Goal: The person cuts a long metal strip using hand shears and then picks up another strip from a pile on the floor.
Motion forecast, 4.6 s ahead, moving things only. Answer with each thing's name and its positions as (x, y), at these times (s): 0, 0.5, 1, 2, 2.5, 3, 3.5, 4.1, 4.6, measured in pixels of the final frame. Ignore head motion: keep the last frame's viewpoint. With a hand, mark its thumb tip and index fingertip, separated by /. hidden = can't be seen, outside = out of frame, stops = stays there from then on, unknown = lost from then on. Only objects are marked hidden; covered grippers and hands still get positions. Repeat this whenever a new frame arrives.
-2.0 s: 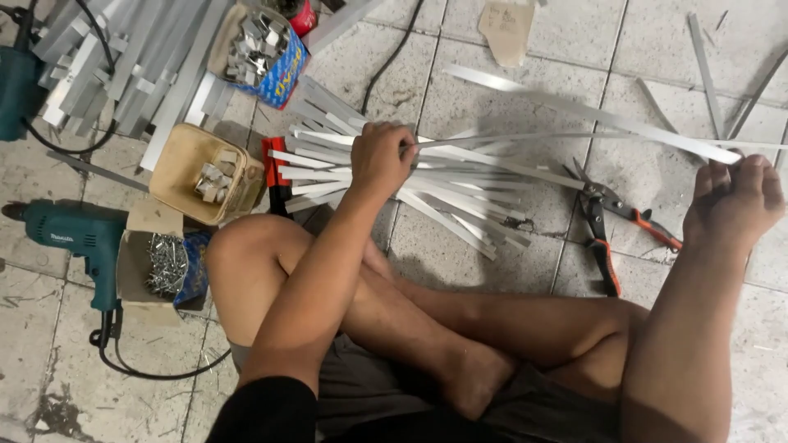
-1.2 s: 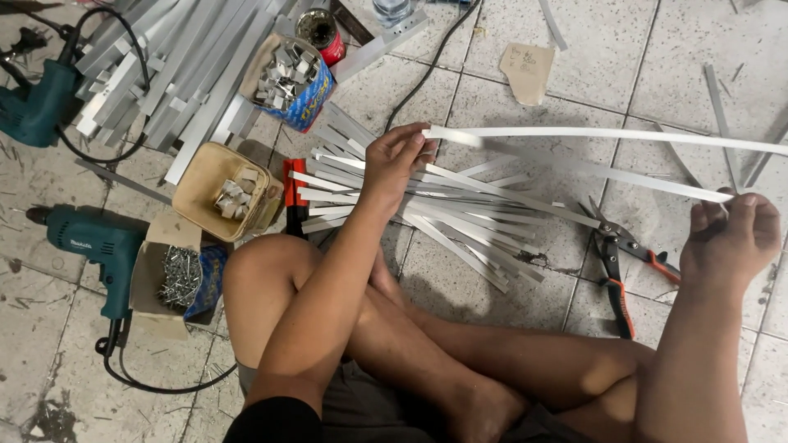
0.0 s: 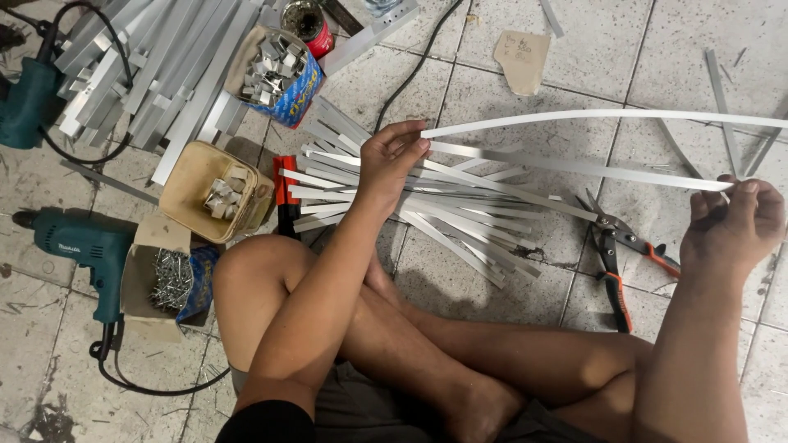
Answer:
long thin metal strip: (603, 113) (608, 112) (607, 115) (645, 159) (655, 168) (657, 192) (638, 186) (626, 163) (633, 161)
short thin metal strip: (579, 169) (579, 163) (579, 163) (552, 166) (557, 163) (527, 171) (518, 168) (492, 153) (501, 148)
left hand: (427, 143)/(423, 127) (427, 149)/(422, 125) (427, 146)/(422, 127) (404, 152)/(404, 146) (397, 155)/(396, 149) (350, 131)/(342, 126) (367, 133)/(357, 128) (359, 140)/(350, 136) (356, 136)/(345, 131)
right hand: (750, 182)/(747, 187) (757, 185)/(756, 188) (755, 184)/(754, 190) (682, 179)/(695, 170) (696, 177)/(695, 185) (691, 204)/(681, 205) (675, 191)/(664, 196) (633, 160)/(626, 162) (638, 165)/(633, 170)

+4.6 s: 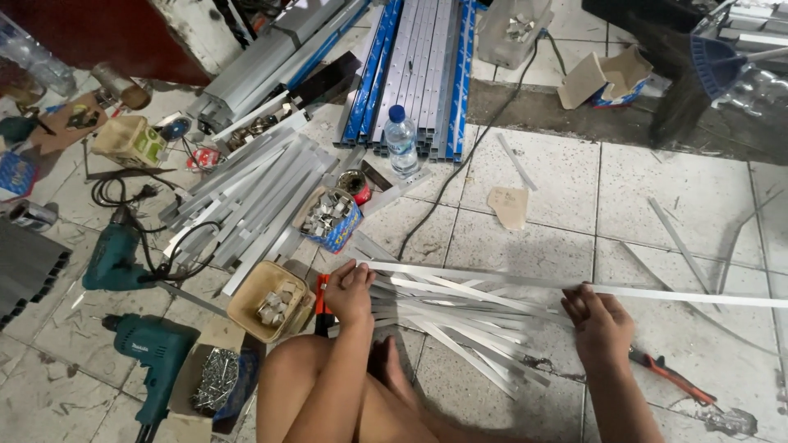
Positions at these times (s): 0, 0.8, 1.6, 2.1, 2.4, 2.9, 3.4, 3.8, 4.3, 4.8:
long thin metal strip: (576, 285) (524, 279) (513, 278) (491, 273) (488, 274) (493, 274) (524, 278) (553, 280) (641, 281) (655, 290)
short thin metal strip: (474, 276) (460, 272) (459, 270) (462, 271) (463, 271) (459, 270) (463, 270) (461, 269) (461, 269) (430, 272)
left hand: (363, 266)/(356, 263) (353, 257)/(347, 255) (352, 258)/(344, 254) (353, 257)/(345, 253) (356, 259)/(348, 256) (353, 257)/(343, 254) (356, 258)/(338, 256) (354, 258)/(340, 254) (425, 264)/(419, 268) (542, 283)/(525, 293)
right hand: (585, 290)/(583, 294) (571, 284)/(578, 300) (573, 285)/(576, 291) (568, 281)/(572, 287) (579, 286)/(578, 289) (574, 285)/(575, 286) (581, 284)/(595, 303) (589, 282)/(591, 293) (576, 280)/(579, 290) (562, 280)/(560, 294)

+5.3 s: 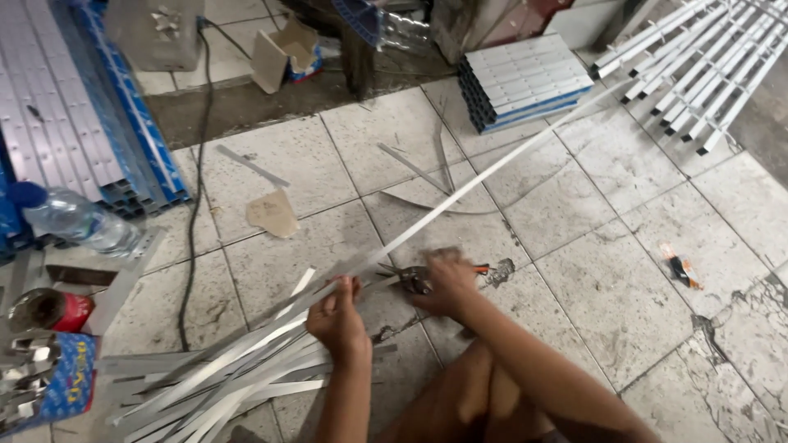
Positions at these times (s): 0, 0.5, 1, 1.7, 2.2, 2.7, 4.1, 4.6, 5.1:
metal shears with orange and black handles: (419, 279) (449, 287) (432, 316) (403, 322) (389, 305) (387, 305) (471, 243) stops
long thin metal strip: (412, 230) (407, 231) (384, 242) (376, 243) (373, 248) (377, 245) (407, 193) (472, 147) (421, 162)
short thin metal strip: (252, 345) (227, 346) (211, 343) (210, 341) (227, 336) (228, 342) hidden (397, 244) (391, 283)
left hand: (346, 278)/(348, 283) (336, 274)/(344, 278) (340, 266)/(345, 268) (328, 270)/(324, 276) (332, 273)/(329, 281) (331, 274)/(333, 281) (338, 249)/(316, 252) (344, 223)/(343, 219) unknown
right hand: (404, 302)/(425, 252) (469, 319)/(466, 283) (441, 375)/(435, 334) (414, 379)/(406, 329) (393, 363)/(386, 317) (394, 361)/(385, 321) (353, 270)/(351, 269) (439, 172)/(433, 171) (440, 176)/(427, 175)

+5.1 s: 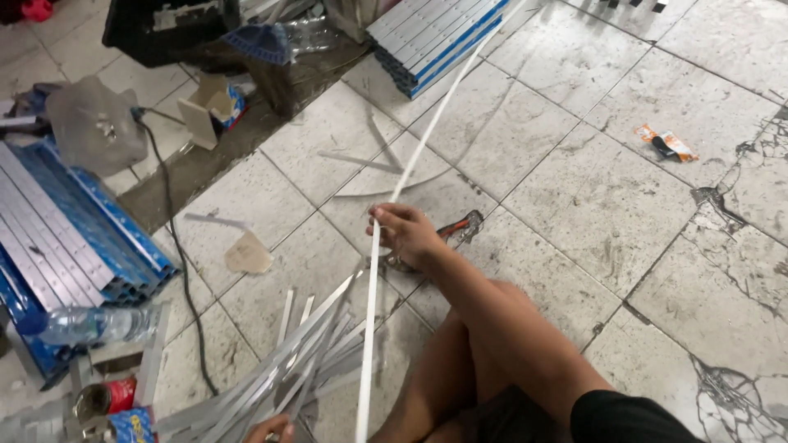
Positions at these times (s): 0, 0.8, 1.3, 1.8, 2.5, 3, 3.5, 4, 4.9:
long thin metal strip: (359, 200) (249, 297) (231, 331) (221, 341) (220, 347) (222, 350) (263, 303) (309, 278) (292, 307)
short thin metal strip: (368, 338) (275, 312) (254, 353) (254, 354) (260, 352) (250, 356) (252, 350) (260, 349) (252, 354)
right hand: (378, 212)/(369, 212) (355, 247)/(354, 244) (348, 252)/(345, 255) (353, 252)/(351, 249) (363, 252)/(363, 242) (349, 255)/(347, 248) (341, 246)/(347, 233) (340, 245)/(345, 233) (334, 259)/(337, 263)

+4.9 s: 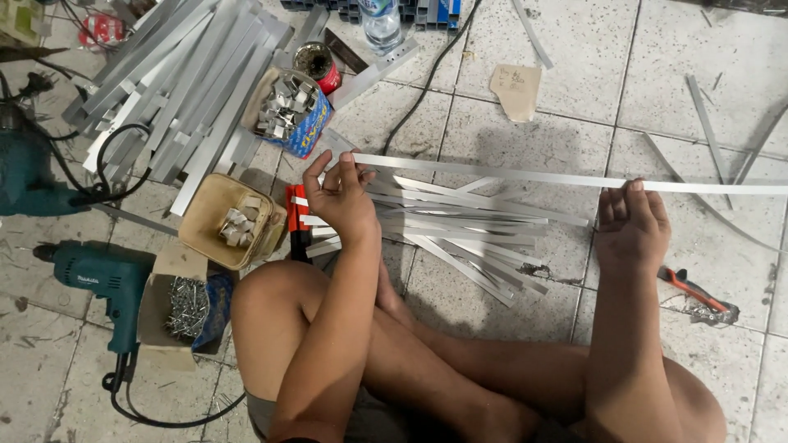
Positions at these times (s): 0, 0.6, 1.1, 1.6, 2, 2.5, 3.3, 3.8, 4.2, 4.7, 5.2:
long thin metal strip: (566, 180) (573, 181) (622, 179) (622, 178) (614, 180) (592, 183) (601, 187) (603, 184) (584, 184) (597, 190) (581, 175)
short thin metal strip: (490, 172) (486, 172) (487, 169) (491, 168) (488, 171) (489, 173) (485, 174) (478, 171) (419, 178) (409, 178) (395, 172)
left hand: (344, 157)/(330, 154) (341, 157)/(329, 155) (343, 156)/(330, 152) (343, 153)/(329, 152) (340, 155)/(327, 153) (343, 158)/(332, 155) (341, 162)/(329, 157) (364, 158)/(352, 157) (512, 178)/(506, 189) (542, 182)/(540, 191) (520, 173)/(522, 177)
right hand: (635, 184)/(635, 192) (634, 188)/(638, 195) (638, 181)/(645, 189) (636, 179)/(643, 186) (634, 183)/(640, 190) (631, 183)/(637, 196) (629, 185)/(633, 195) (620, 183)/(628, 194) (578, 183)/(587, 197) (558, 193)/(565, 200) (650, 316)/(692, 262)

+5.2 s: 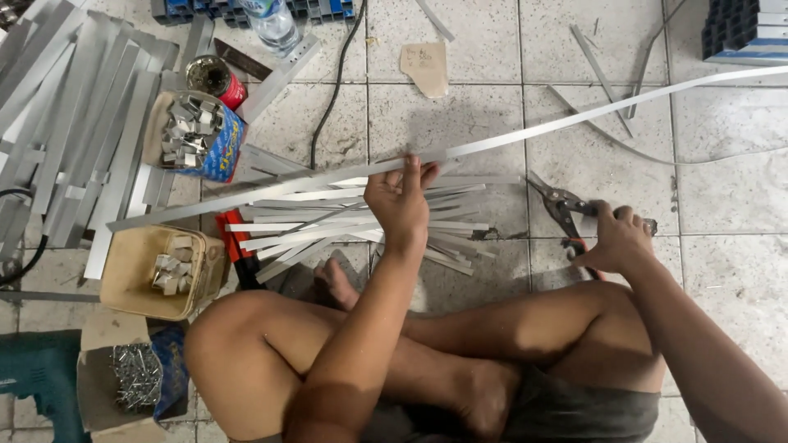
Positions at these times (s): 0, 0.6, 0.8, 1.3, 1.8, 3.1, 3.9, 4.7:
metal shears with orange and black handles: (566, 207) (487, 233) (474, 224) (467, 227) (460, 216) (591, 205) (591, 189) (591, 189)
long thin metal strip: (474, 146) (471, 145) (466, 146) (462, 149) (468, 152) (572, 110) (556, 92) (476, 93)
short thin metal strip: (283, 188) (282, 188) (278, 190) (278, 193) (280, 196) (369, 193) (418, 194) (425, 163)
left hand: (415, 158)/(419, 162) (409, 159)/(402, 153) (409, 161)/(403, 155) (413, 161)/(405, 153) (416, 164)/(409, 157) (454, 187)/(456, 190) (406, 158)/(400, 171) (254, 140)/(250, 154)
right hand: (577, 261)/(600, 201) (479, 274)/(475, 266) (463, 268)/(459, 257) (459, 273)/(454, 261) (447, 263)/(445, 247) (592, 246)/(623, 199) (439, 193)/(437, 188) (548, 118)/(540, 128)

